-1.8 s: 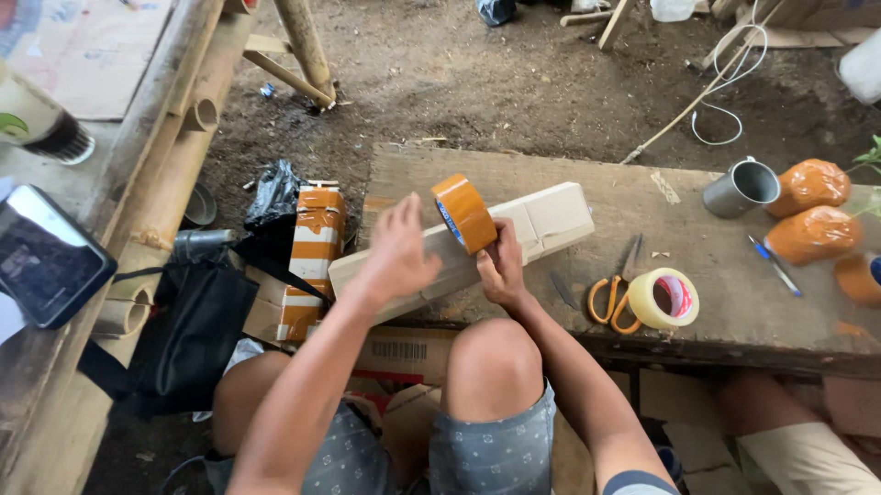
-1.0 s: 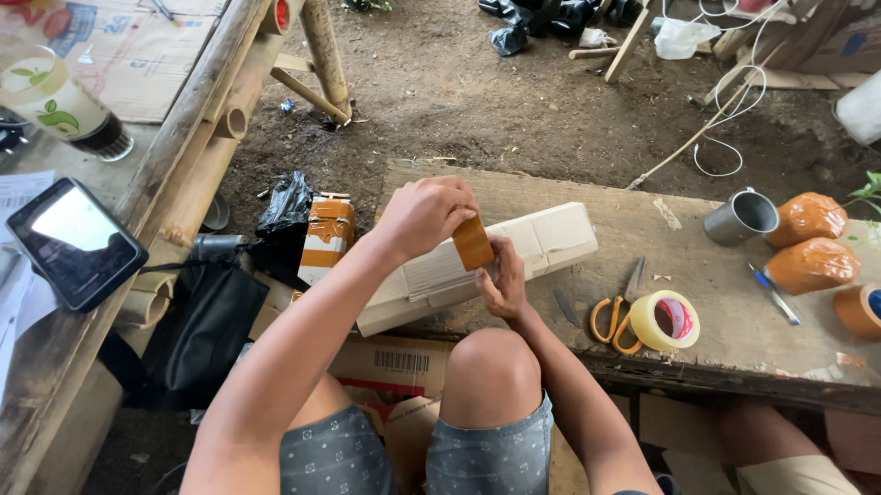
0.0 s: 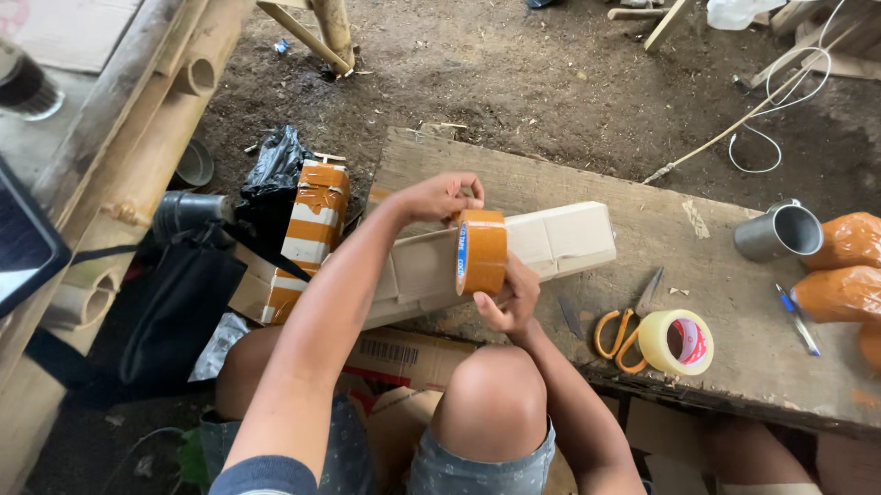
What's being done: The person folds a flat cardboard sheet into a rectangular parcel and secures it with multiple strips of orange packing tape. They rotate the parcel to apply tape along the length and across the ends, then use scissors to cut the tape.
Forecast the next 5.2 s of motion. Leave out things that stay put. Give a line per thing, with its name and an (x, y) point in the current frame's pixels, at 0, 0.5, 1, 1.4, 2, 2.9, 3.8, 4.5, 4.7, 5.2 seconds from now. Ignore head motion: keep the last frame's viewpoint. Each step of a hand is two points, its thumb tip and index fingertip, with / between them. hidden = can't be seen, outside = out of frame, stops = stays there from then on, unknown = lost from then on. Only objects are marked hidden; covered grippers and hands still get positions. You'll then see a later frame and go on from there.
long folded cardboard parcel: (468, 264) (470, 266) (465, 264) (462, 265) (465, 262) (471, 251) (457, 214) (464, 200) stops
orange packing tape roll: (480, 253) (468, 251) (477, 251) (479, 247) (483, 231) (501, 295) (485, 230) (482, 233) (481, 255) (468, 270)
left hand: (481, 204)/(478, 203) (469, 208)/(467, 207) (474, 228)/(470, 216) (463, 205)/(473, 210) (454, 301)/(442, 224) (457, 268)/(449, 218) (447, 194)/(451, 168) (451, 246)/(441, 142) (446, 242)/(449, 142) (440, 235)/(447, 151)
right hand: (477, 290)/(481, 258) (474, 287)/(481, 256) (486, 282)/(492, 249) (486, 273)/(496, 257) (495, 238)/(513, 208) (506, 269)/(493, 282) (493, 224)/(485, 211) (491, 217)/(481, 216) (487, 243)/(480, 245) (471, 258)/(468, 260)

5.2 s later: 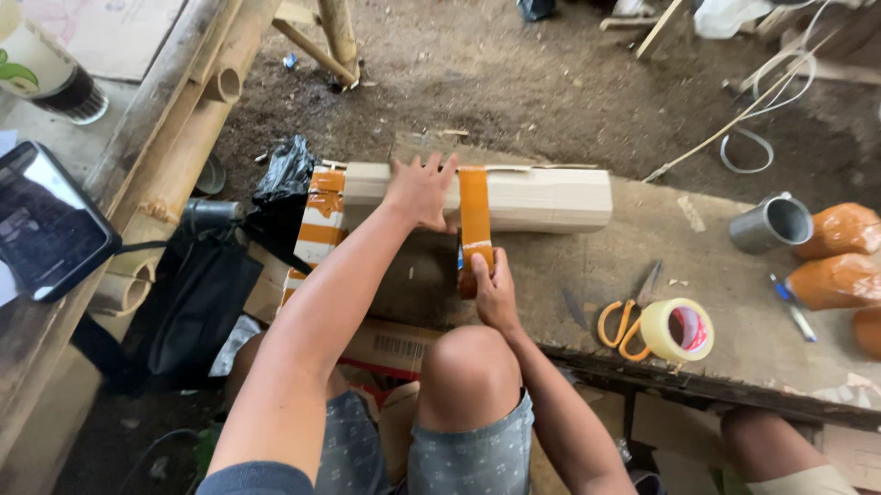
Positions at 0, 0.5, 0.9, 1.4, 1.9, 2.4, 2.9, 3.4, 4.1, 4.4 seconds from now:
long folded cardboard parcel: (476, 198) (477, 200) (482, 223) (480, 233) (478, 215) (477, 203) (477, 204) (480, 239) (477, 213) (476, 205)
orange packing tape roll: (475, 268) (481, 279) (487, 292) (498, 272) (492, 212) (492, 236) (485, 272) (498, 283) (488, 181) (487, 253)
left hand: (446, 235)/(451, 155) (448, 237)/(447, 165) (459, 255)/(441, 189) (456, 242)/(448, 194) (463, 266)/(446, 179) (462, 244)/(450, 180) (456, 239)/(444, 175) (463, 249)/(450, 207) (459, 246)/(451, 177) (459, 235)/(450, 171)
right hand: (478, 255)/(475, 258) (485, 262)/(480, 263) (493, 277)/(487, 274) (502, 283)/(501, 259) (500, 205)/(492, 202) (510, 204)/(496, 217) (493, 258)/(485, 261) (504, 286)/(500, 263) (508, 149)/(488, 166) (497, 227)/(483, 231)

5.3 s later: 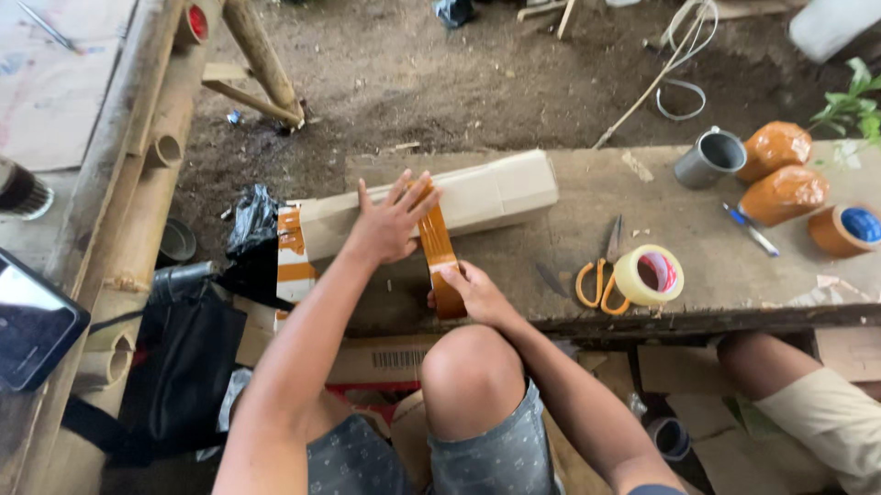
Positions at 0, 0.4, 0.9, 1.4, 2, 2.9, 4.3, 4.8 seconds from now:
orange packing tape roll: (446, 287) (448, 294) (454, 295) (462, 297) (464, 295) (353, 319) (292, 314) (365, 220)
small dark cutter blade: (551, 279) (551, 279) (551, 279) (535, 271) (486, 265) (497, 270) stops
left hand: (415, 246)/(438, 190) (414, 230)/(462, 213) (452, 304)/(435, 244) (467, 295)/(437, 222) (470, 293)/(456, 251) (355, 319)/(352, 282) (231, 318)/(211, 263) (318, 198)/(309, 144)
right hand: (447, 269)/(437, 275) (449, 275)/(438, 278) (475, 273)/(462, 279) (543, 274)/(544, 266) (500, 259)/(506, 261) (431, 234)/(404, 183) (504, 210)/(474, 145) (515, 221)/(501, 183)

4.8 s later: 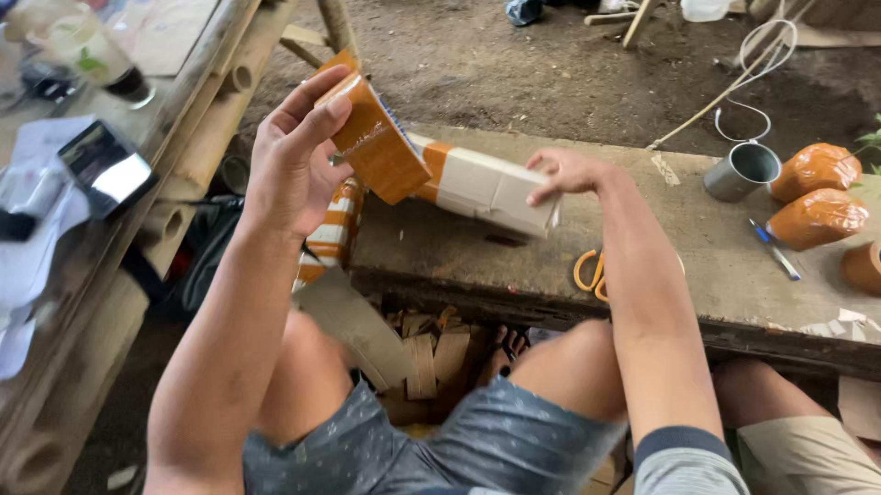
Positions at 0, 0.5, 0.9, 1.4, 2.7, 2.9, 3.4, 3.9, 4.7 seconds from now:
long folded cardboard parcel: (443, 176) (454, 169) (456, 168) (446, 180) (430, 202) (429, 205) (425, 186) (424, 184) (434, 183)
orange packing tape roll: (374, 140) (375, 143) (432, 179) (350, 121) (505, 225) (502, 221) (503, 228) (502, 250) (505, 175)
left hand: (335, 106)/(341, 71) (349, 117)/(357, 107) (420, 159)/(419, 118) (315, 110)/(301, 56) (484, 136)/(473, 122) (484, 149)/(473, 132) (468, 218)/(488, 143) (466, 217)/(477, 142) (485, 218)/(475, 144)
right hand: (534, 204)/(529, 169) (531, 232)/(541, 163) (550, 209)/(545, 148) (547, 210)/(536, 149) (508, 220)/(505, 224) (503, 216)/(502, 224) (508, 227)/(505, 234) (506, 238)/(503, 247) (515, 165)/(508, 165)

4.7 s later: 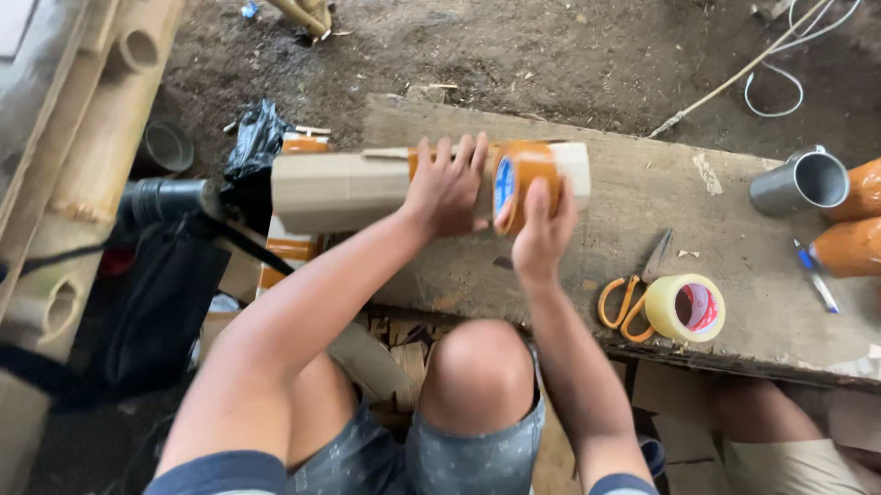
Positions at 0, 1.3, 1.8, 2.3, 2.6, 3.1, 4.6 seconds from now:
long folded cardboard parcel: (429, 188) (429, 209) (425, 184) (434, 174) (429, 189) (422, 167) (425, 158)
orange packing tape roll: (524, 190) (520, 220) (527, 166) (514, 252) (522, 230) (528, 160) (490, 267)
left hand: (488, 223)/(480, 131) (479, 216)/(477, 149) (485, 224)/(485, 133) (485, 208)/(480, 147) (484, 210)/(472, 160) (480, 207)/(480, 118) (499, 261)/(488, 211)
right hand: (541, 181)/(528, 174) (524, 237)/(523, 214) (555, 136)/(534, 145) (526, 238)/(515, 239) (527, 243)/(534, 215) (554, 134)/(533, 143) (524, 233)/(500, 247)

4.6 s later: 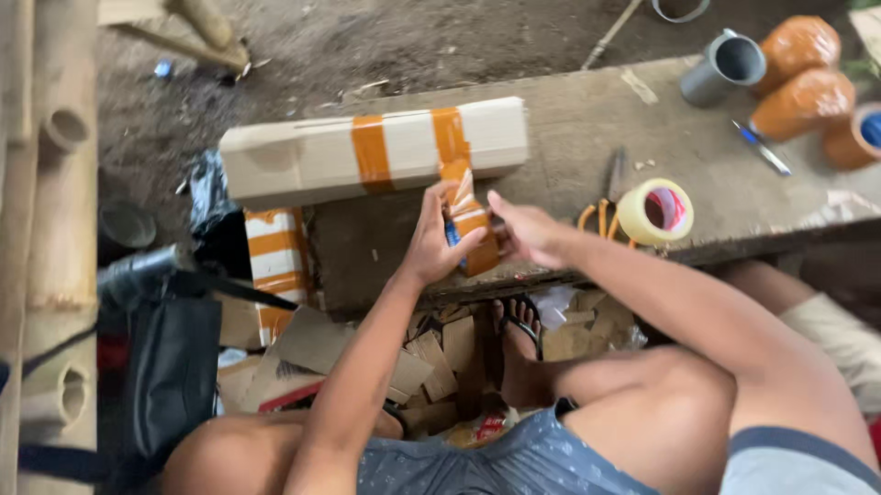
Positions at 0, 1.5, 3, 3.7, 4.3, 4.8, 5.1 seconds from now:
long folded cardboard parcel: (374, 153) (374, 153) (375, 154) (378, 155) (371, 201) stops
orange packing tape roll: (471, 237) (479, 245) (481, 303) (477, 331) (441, 261) (503, 228) (522, 232)
left hand: (476, 228)/(451, 185) (476, 219)/(450, 202) (500, 275)/(495, 263) (501, 310)/(507, 292) (435, 229)/(431, 186) (478, 155)/(473, 152) (468, 108)/(468, 105)
right hand: (492, 196)/(475, 217) (513, 210)/(501, 204) (442, 171)/(433, 104) (443, 188)/(439, 102) (526, 171)/(509, 103) (508, 274)/(500, 232) (520, 219)/(508, 221)

